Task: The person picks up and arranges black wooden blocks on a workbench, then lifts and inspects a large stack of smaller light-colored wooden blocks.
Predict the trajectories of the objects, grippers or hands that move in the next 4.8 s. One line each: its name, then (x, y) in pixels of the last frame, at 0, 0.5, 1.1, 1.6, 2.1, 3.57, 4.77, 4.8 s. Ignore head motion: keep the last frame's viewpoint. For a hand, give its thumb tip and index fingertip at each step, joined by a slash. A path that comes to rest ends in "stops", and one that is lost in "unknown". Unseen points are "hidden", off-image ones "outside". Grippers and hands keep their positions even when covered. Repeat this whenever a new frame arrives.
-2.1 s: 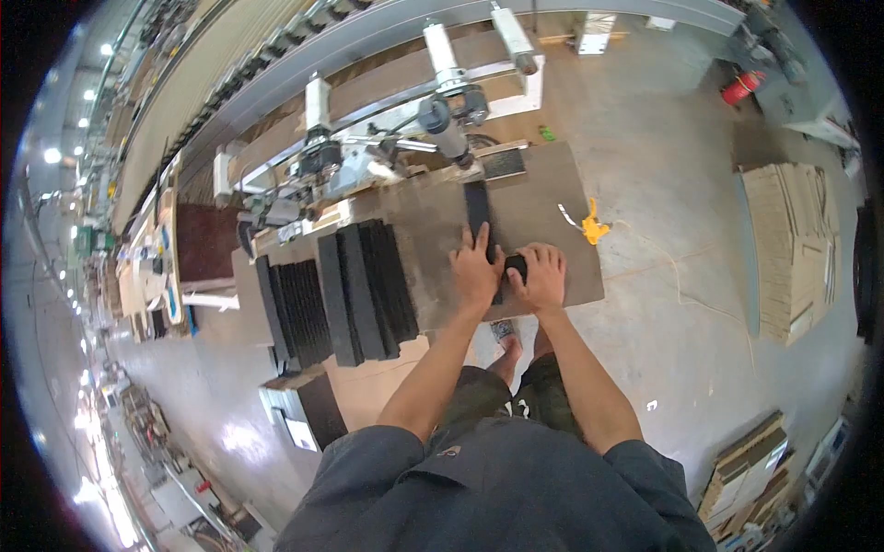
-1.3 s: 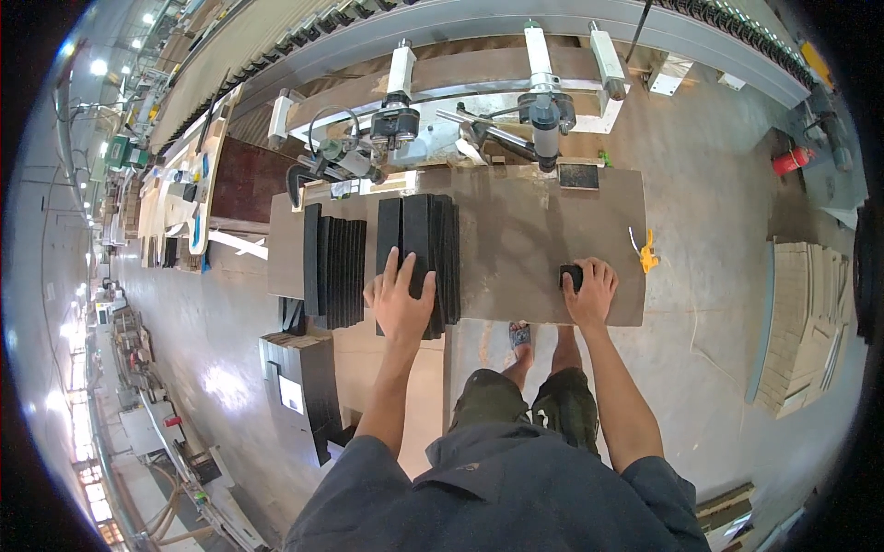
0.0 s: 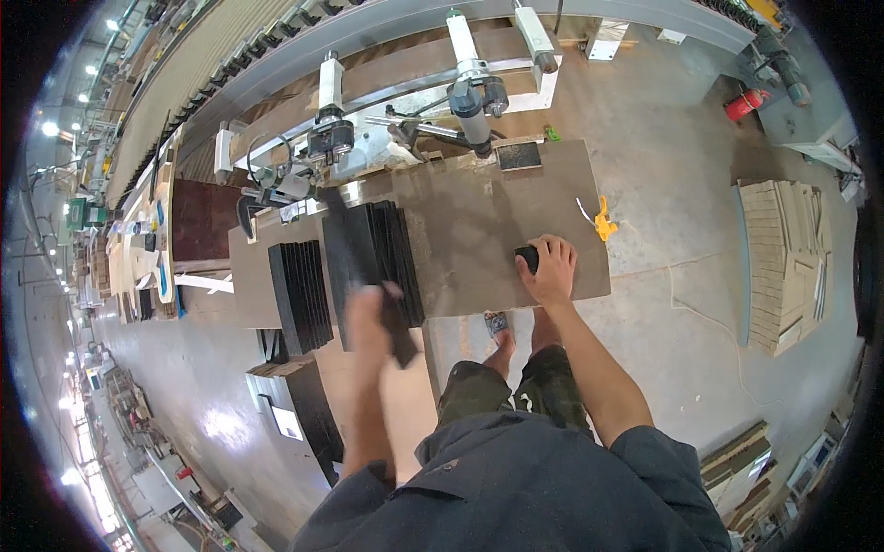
long black wooden strip: (367, 277) (492, 219) (496, 207) (496, 207) (496, 202) (495, 212) (478, 229) (479, 226)
left hand: (368, 288)/(390, 294) (502, 234)/(472, 212) (513, 216)/(477, 192) (512, 217)/(481, 193) (514, 211)/(484, 188) (489, 217)/(477, 193) (489, 233)/(461, 219) (490, 230)/(462, 216)
right hand: (520, 257)/(533, 242) (518, 260)/(533, 242) (502, 277)/(527, 251) stops

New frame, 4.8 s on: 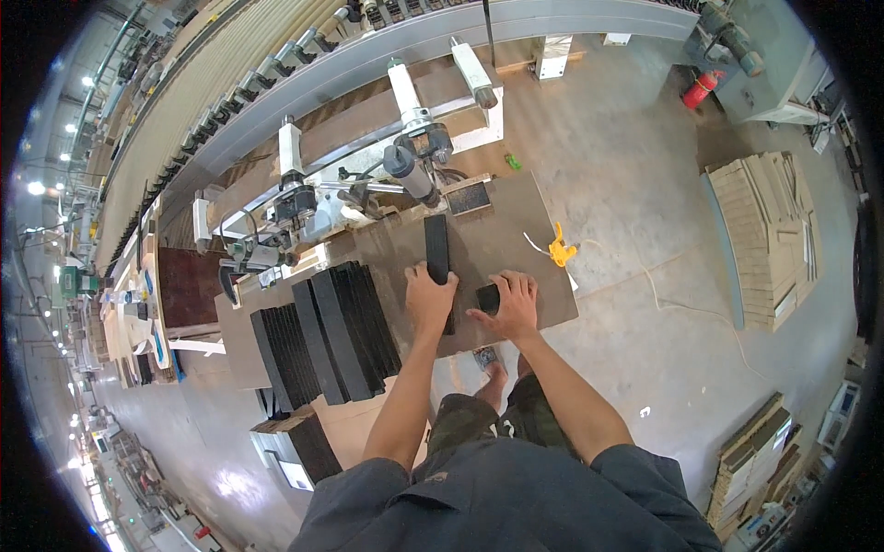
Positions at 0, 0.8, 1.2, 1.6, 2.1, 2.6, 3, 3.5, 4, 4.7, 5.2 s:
long black wooden strip: (438, 272) (448, 250) (451, 251) (450, 247) (449, 243) (447, 249) (448, 253) (399, 317) (311, 341) stops
long black wooden strip: (267, 363) (267, 363) (267, 363) (267, 363) (267, 363) (267, 363) (267, 363) (267, 363) (267, 363) (244, 351) (379, 324)
left hand: (451, 273)/(423, 264) (465, 251)/(431, 234) (465, 251)/(438, 235) (464, 246)/(440, 229) (463, 241)/(439, 226) (464, 253)/(444, 231) (463, 255)/(445, 231) (419, 329)/(394, 299) (320, 342)/(300, 325) (262, 359)/(245, 364) (407, 352)/(373, 338)
right hand: (470, 311)/(492, 275) (466, 317)/(487, 286) (469, 314)/(490, 284) (467, 309)/(491, 280) (466, 307)/(487, 276) (469, 312)/(489, 282) (485, 293)/(489, 280) (495, 287)/(498, 277) (497, 286)/(500, 274) (484, 285)/(488, 273) (485, 290)/(492, 274)

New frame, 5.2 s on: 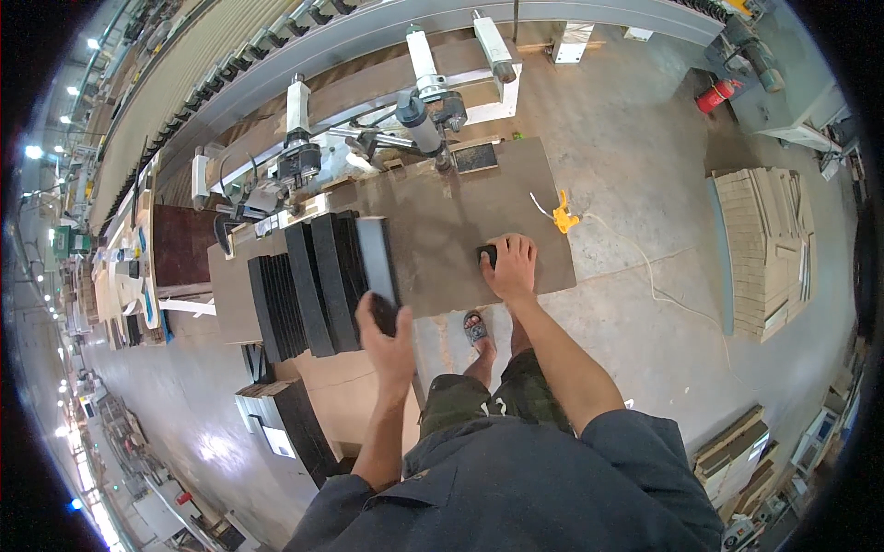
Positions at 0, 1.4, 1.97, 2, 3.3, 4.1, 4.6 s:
long black wooden strip: (378, 273) (454, 223) (453, 212) stops
left hand: (404, 307)/(370, 291) (466, 228)/(435, 218) (464, 213)/(431, 203) stops
right hand: (486, 255)/(494, 239) (477, 268)/(492, 247) (463, 283)/(487, 249) stops

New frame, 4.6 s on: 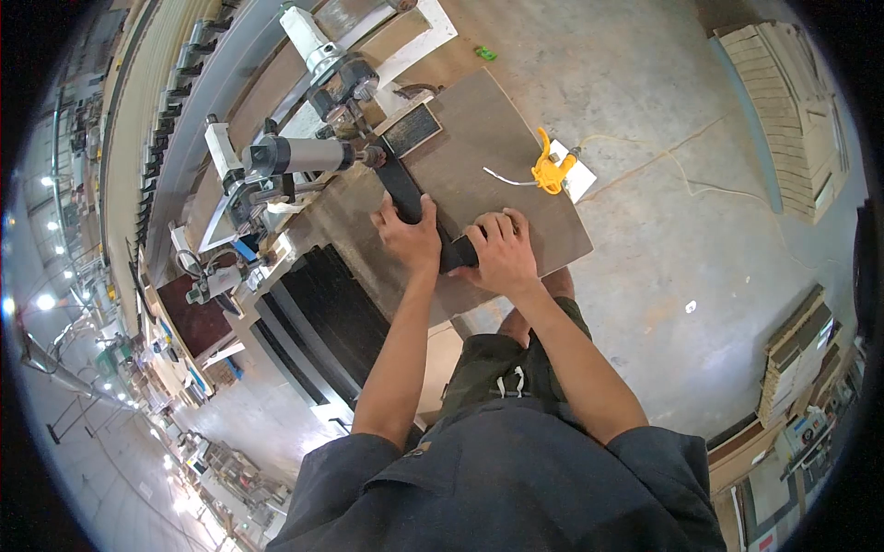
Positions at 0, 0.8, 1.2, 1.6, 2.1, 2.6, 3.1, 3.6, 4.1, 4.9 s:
long black wooden strip: (407, 200) (406, 207) (409, 234) (412, 251) (406, 273) (339, 269) (408, 246) (414, 205) (416, 200) (419, 193)
left hand: (426, 196)/(387, 195) (425, 203)/(384, 205) (422, 232)/(390, 225) (400, 264)/(413, 240) (397, 280)/(400, 266) (333, 278)/(318, 269) (404, 265)/(402, 249) (435, 213)/(385, 195) (432, 191)/(388, 179) (435, 187)/(388, 181)
right hand: (458, 272)/(469, 230) (449, 279)/(464, 230) (452, 262)/(466, 227) (460, 251)/(470, 225) (463, 244)/(471, 221) (467, 238)/(473, 218) (470, 237)/(470, 219) (457, 278)/(472, 222) (459, 267)/(473, 226) (461, 262)/(475, 224)

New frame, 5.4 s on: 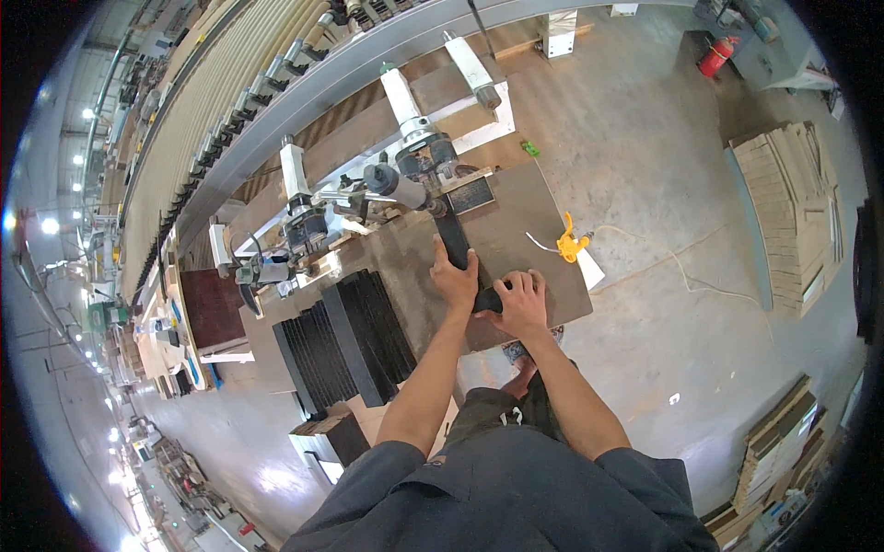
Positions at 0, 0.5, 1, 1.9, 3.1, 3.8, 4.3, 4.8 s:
long black wooden strip: (457, 251) (456, 255) (457, 259) (426, 331) (354, 338) (366, 341) stops
left hand: (474, 246)/(434, 232) (469, 255)/(437, 239) (466, 258)/(447, 240) (411, 333)/(425, 311) (349, 331)/(348, 318) (358, 336)/(360, 327) (376, 391)/(372, 392) (390, 375)/(375, 382)
right hand: (479, 313)/(498, 284) (477, 319)/(497, 289) (478, 319)/(495, 286) (490, 299)/(497, 283) (494, 293)/(505, 269) (387, 340)/(411, 310) (452, 307)/(468, 298) (492, 275)/(506, 278)

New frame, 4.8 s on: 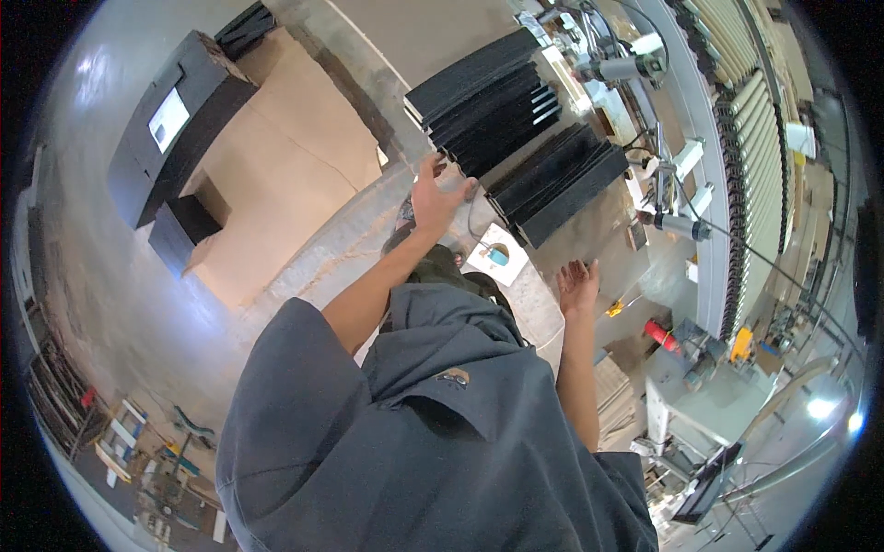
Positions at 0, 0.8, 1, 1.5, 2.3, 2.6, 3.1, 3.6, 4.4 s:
bunch of black wooden strips: (504, 134) (518, 137) (517, 135) (515, 128) (543, 151) (547, 157) (550, 172) stops
left hand: (473, 180)/(438, 156) (486, 190)/(469, 155) (492, 185)/(476, 149) (498, 169)/(469, 139) (517, 186)/(498, 164) (514, 194)/(501, 165) (549, 180)/(536, 148) (447, 149)/(428, 135) (467, 152)/(462, 119)
right hand: (596, 258)/(574, 257) (600, 242)/(580, 243) (598, 243)/(578, 244) (600, 245)/(580, 245) (593, 185)/(565, 170) (580, 182)/(558, 173) (591, 182)/(562, 169) (590, 192)/(559, 181) (613, 213)/(583, 203)

